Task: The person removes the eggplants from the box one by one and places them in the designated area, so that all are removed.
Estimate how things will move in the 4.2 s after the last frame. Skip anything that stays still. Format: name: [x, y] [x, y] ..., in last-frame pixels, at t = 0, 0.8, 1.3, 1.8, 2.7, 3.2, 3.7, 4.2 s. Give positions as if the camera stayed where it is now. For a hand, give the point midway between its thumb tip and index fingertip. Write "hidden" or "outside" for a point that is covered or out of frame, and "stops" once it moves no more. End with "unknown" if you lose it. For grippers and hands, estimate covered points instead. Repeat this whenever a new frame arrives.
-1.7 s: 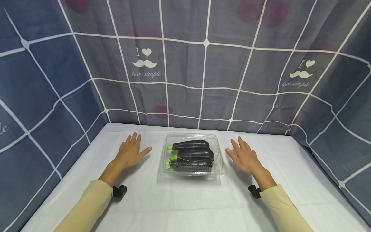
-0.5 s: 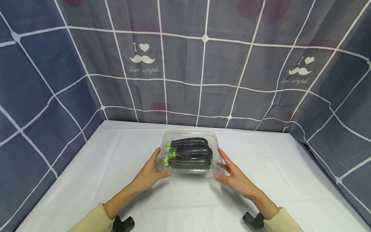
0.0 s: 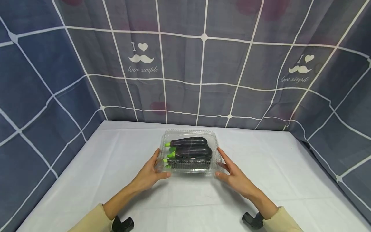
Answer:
right hand: [216, 161] [216, 160] [216, 160] [217, 160] [219, 160] [217, 163] [218, 170] [220, 168]

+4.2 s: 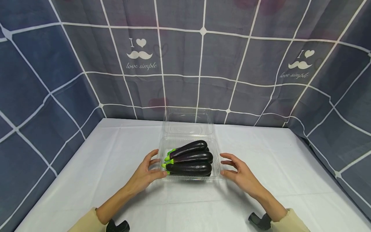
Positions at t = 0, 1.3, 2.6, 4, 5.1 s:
dark purple eggplant: [190, 148] [190, 148] [187, 143] [189, 143] [198, 134]
right hand: [219, 165] [202, 137] [192, 145] [194, 146] [203, 141]

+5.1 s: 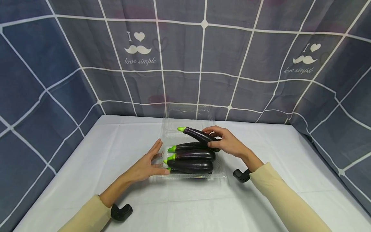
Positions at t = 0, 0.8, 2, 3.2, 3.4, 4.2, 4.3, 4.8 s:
dark purple eggplant: [201, 137] [208, 139] [228, 149] [234, 163] stops
right hand: [204, 139] [208, 141] [226, 149] [232, 162] stops

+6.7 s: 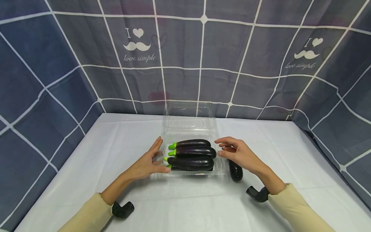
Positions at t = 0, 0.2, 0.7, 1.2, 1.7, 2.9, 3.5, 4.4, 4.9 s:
dark purple eggplant: [194, 151] [194, 151] [193, 152] [190, 152] [189, 150] [192, 146] [195, 145] [202, 144] [206, 143]
right hand: [216, 149] [210, 148] [196, 148] [189, 150] [187, 149] [191, 148] [192, 147] [199, 144] [205, 143]

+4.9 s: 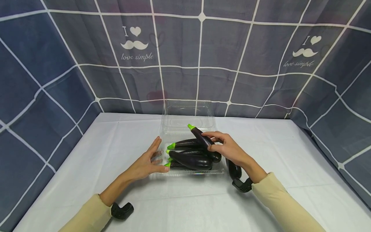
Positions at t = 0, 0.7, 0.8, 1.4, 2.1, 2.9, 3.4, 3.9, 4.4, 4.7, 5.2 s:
dark purple eggplant: [205, 142] [212, 143] [213, 143] [215, 144] [223, 144] [236, 150] [244, 156] [246, 160] stops
right hand: [204, 142] [209, 143] [210, 143] [212, 145] [219, 145] [234, 148] [243, 153] [243, 157] stops

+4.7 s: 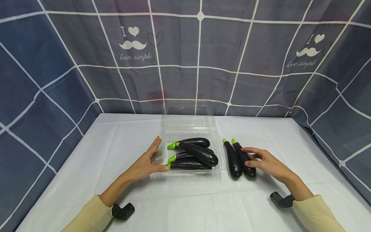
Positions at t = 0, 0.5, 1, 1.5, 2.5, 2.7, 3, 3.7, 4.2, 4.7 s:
right hand: [243, 157] [244, 157] [244, 157] [244, 157] [245, 158] [246, 156] [249, 155] [231, 150] [214, 149] [202, 148]

